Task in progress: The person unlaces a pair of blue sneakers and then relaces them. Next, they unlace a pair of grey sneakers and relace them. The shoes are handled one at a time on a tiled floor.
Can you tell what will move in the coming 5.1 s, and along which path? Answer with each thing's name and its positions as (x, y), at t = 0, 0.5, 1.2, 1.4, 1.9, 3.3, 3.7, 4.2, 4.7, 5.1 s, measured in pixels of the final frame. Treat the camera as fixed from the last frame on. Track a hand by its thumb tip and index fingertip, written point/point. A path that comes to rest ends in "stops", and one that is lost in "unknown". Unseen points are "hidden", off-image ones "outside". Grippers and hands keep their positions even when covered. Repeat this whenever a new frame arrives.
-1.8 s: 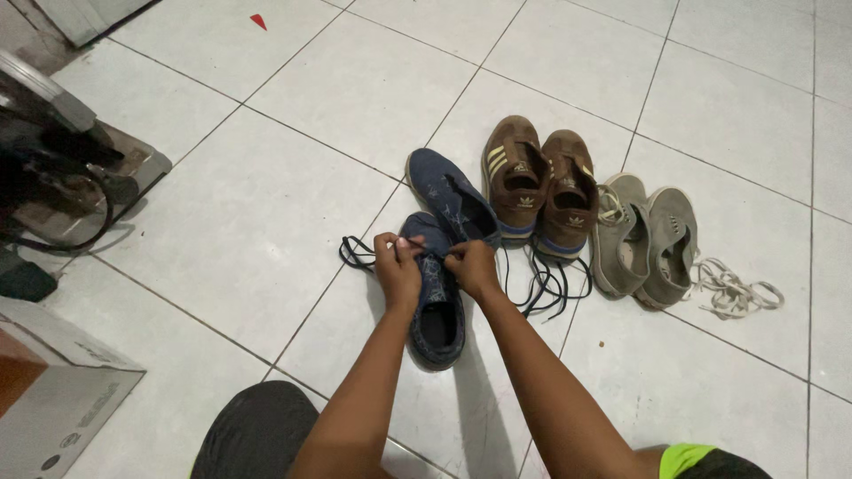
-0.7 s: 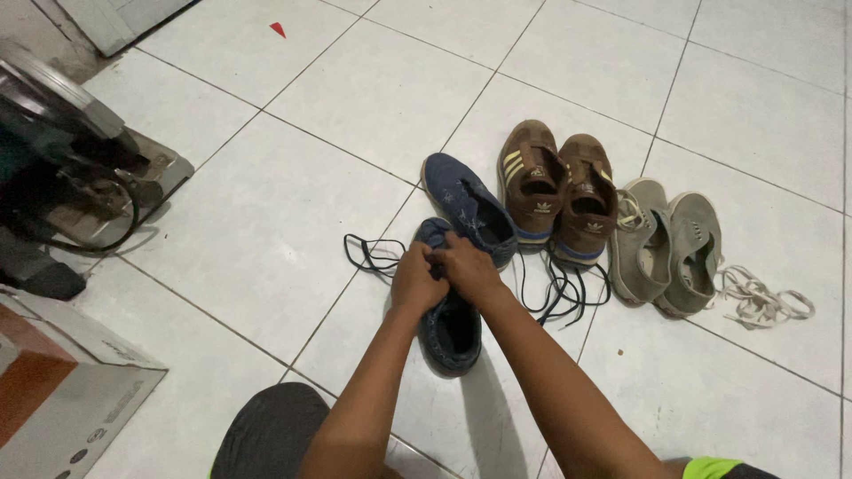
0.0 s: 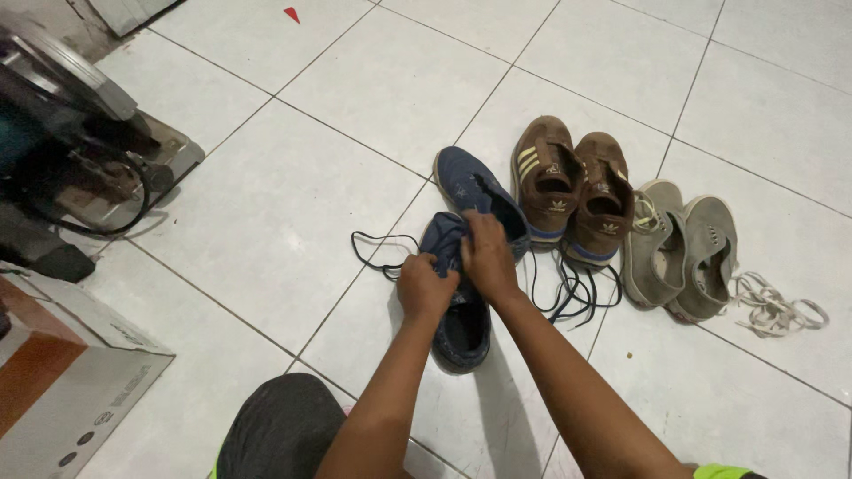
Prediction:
dark navy shoelace: (406, 253) (413, 251) (432, 249) (432, 247) (433, 247) (443, 241) (443, 241) (442, 240) (445, 234) (452, 234)
right hand: (466, 239)/(467, 217) (458, 260)/(460, 254) (526, 217)/(528, 217) (485, 240)/(487, 215) (462, 257)/(460, 254) (504, 232)/(508, 226) (457, 262)/(457, 261) (460, 262)/(463, 255) (480, 244)/(467, 227) (482, 256)/(476, 252)

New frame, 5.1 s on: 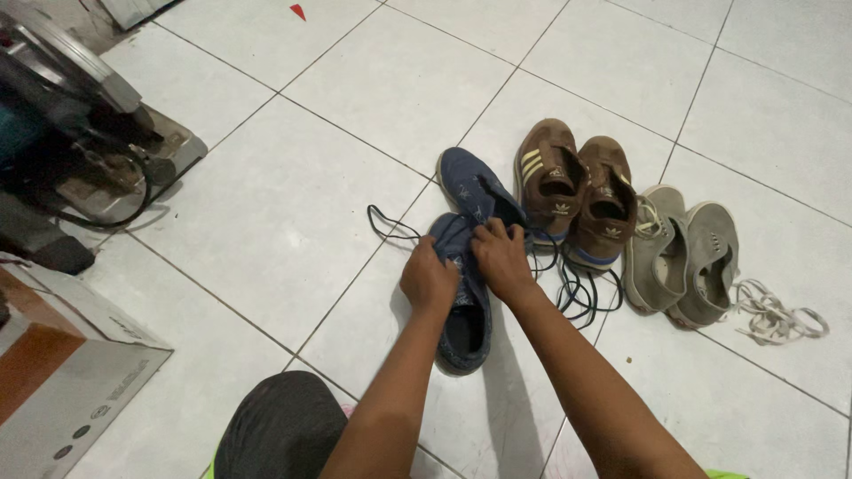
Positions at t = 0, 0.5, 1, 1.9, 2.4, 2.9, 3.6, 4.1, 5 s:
dark navy shoelace: (455, 232) (478, 236) (477, 229) (512, 268) (493, 243) (497, 234) (512, 230) (502, 220) (502, 233)
left hand: (449, 261)/(432, 242) (445, 257)/(430, 241) (446, 262)/(425, 236) (446, 262)/(429, 242) (449, 265)/(431, 242) (441, 264)/(423, 239) (445, 262)/(428, 250) (441, 263)/(429, 255) (433, 259)/(430, 263)
right hand: (485, 254)/(478, 250) (530, 218)/(525, 215) (492, 225)/(481, 216) (599, 186)/(592, 187) (478, 254)/(472, 249) (479, 248)/(478, 250) (531, 212)/(538, 201) (479, 254)/(478, 255) (488, 257)/(485, 255)

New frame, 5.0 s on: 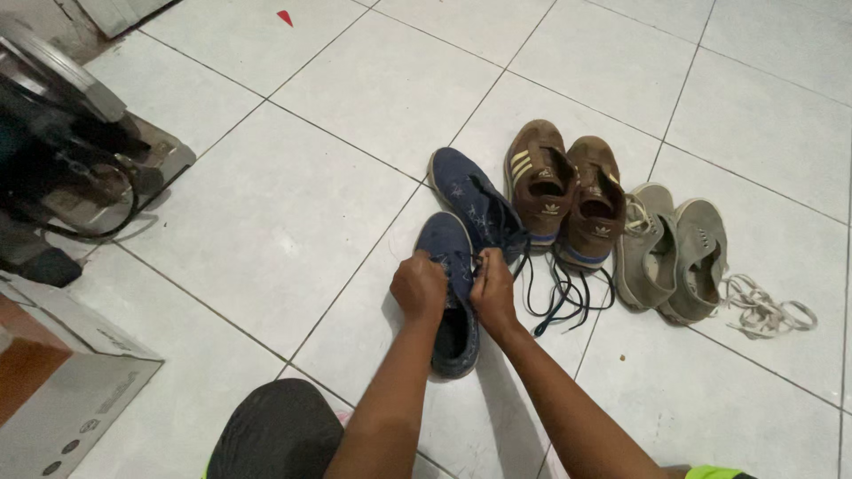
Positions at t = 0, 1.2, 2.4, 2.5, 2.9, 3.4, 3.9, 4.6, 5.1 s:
blue sneaker: (453, 295) (442, 277) (439, 280) (443, 279) (425, 260) (425, 257) (425, 257) (425, 257) (413, 243)
dark navy shoelace: (498, 234) (489, 231) (490, 211) (492, 205) (504, 223) (509, 244) (565, 290) (501, 274) (486, 287)
dark navy shoelace: (564, 294) (564, 294) (564, 294) (564, 294) (564, 294) (564, 294) (564, 294) (518, 295) (500, 302)
left hand: (430, 262)/(427, 266) (422, 231)/(429, 248) (452, 264)/(443, 247) (442, 262)/(441, 246) (431, 232)/(436, 219) (491, 256)/(484, 210) (523, 268)/(525, 232) (470, 277)/(482, 243) (442, 296)/(421, 245)
right hand: (484, 259)/(481, 256) (464, 246)/(460, 262) (463, 213)/(460, 218) (470, 208)/(466, 212) (527, 219)/(530, 206) (500, 234)/(502, 227) (584, 268)/(589, 271) (488, 281)/(488, 262) (471, 249)/(486, 222)

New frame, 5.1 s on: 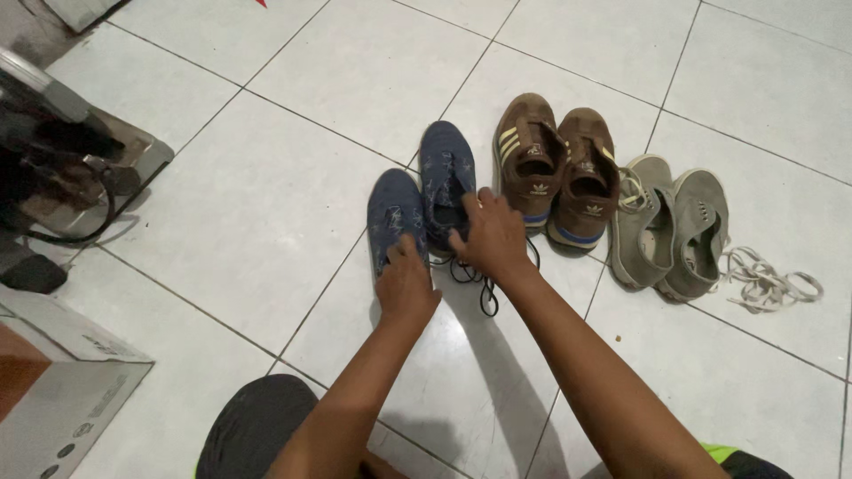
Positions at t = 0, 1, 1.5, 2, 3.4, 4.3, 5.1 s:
blue sneaker: (397, 233) (363, 219) stops
blue sneaker: (447, 184) (410, 193) stops
dark navy shoelace: (474, 274) (465, 255) (457, 202) hidden (479, 231) stops
dark navy shoelace: (489, 289) (479, 273) (471, 215) hidden (493, 235) stops
grey canvas sneaker: (642, 224) (642, 224) (642, 224) (642, 224) (677, 254) (719, 271) (780, 322)
grey canvas sneaker: (696, 236) (696, 236) (696, 236) (696, 236) (718, 266) (734, 284) (736, 323)
left hand: (429, 286)/(405, 235) (423, 248)/(430, 216) (456, 240)/(454, 193) (560, 203)/(534, 166) (683, 313)/(676, 264) (658, 328)/(681, 296) (649, 357)/(666, 316)
right hand: (457, 236)/(471, 207) (458, 277)/(455, 222) (445, 214)/(443, 188) (559, 203)/(565, 181) (685, 308)/(698, 272) (682, 332)/(679, 324) (686, 363)/(687, 363)

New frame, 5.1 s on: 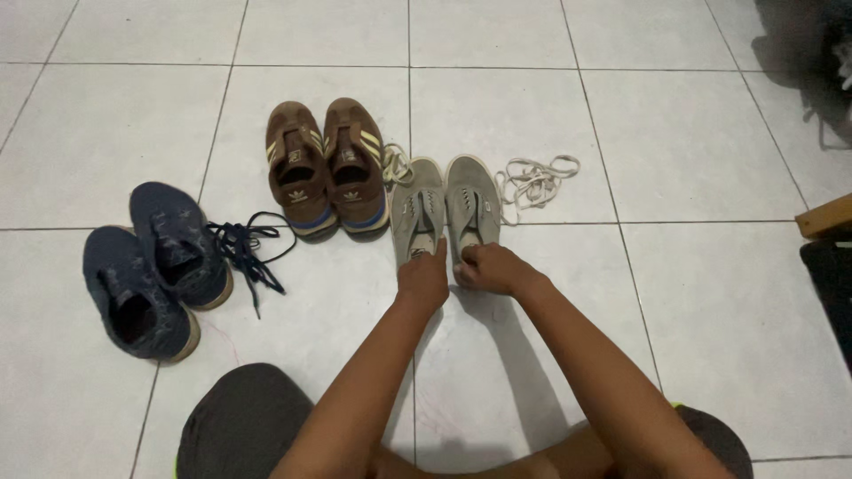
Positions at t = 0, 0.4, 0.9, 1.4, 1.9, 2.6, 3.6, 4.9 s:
grey canvas sneaker: (418, 224) (444, 192) stops
grey canvas sneaker: (474, 220) (477, 215) (481, 204) (490, 230) (494, 259) stops
white shoelace: (535, 182) (540, 176) (543, 174) (544, 225) (545, 241) (548, 242) (549, 156) (549, 241)
left hand: (438, 278)/(440, 237) (477, 230)/(468, 190) (477, 224)/(476, 183) (483, 256)/(482, 208) (487, 272)/(485, 221) (499, 235)/(491, 212) (541, 50)/(560, 48) (496, 249)/(483, 226)
right hand: (462, 268)/(469, 267) (507, 209)/(505, 192) (519, 203)/(514, 184) (539, 250)/(534, 245) (540, 214)/(535, 199) (551, 161)/(549, 161) (557, 145)/(547, 138) (538, 201)/(528, 198)

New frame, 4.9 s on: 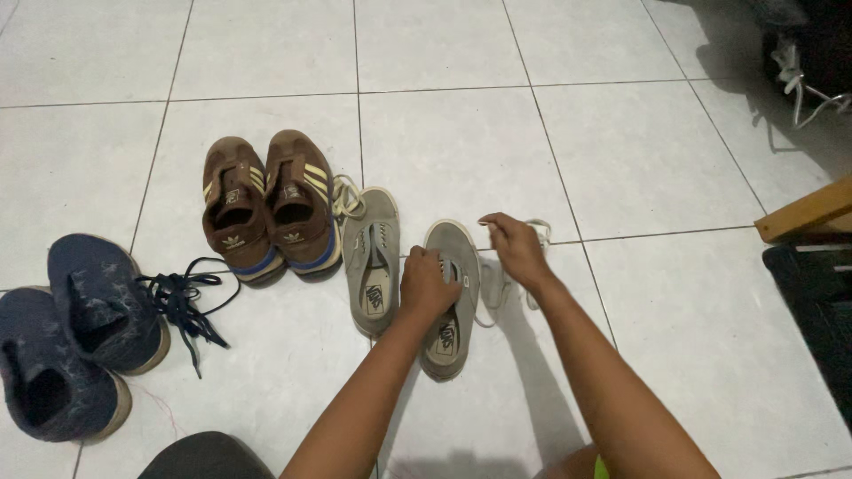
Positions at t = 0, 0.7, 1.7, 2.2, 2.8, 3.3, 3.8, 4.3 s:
white shoelace: (510, 266) (517, 256) (519, 258) (518, 262) (514, 262) (513, 259) (437, 254) (457, 255)
left hand: (454, 282)/(439, 258) (439, 270)/(435, 263) (440, 267)/(437, 262) (441, 270)/(434, 264) (434, 257)/(433, 254) (426, 222)/(426, 219) (267, 56)/(278, 49) (341, 92)/(349, 88)
right hand: (493, 228)/(483, 225) (448, 267)/(454, 263) (448, 264)/(451, 262) (445, 271)/(451, 270) (448, 269)/(452, 266) (444, 273)/(457, 263) (473, 267)/(469, 259) (494, 294)/(497, 286)

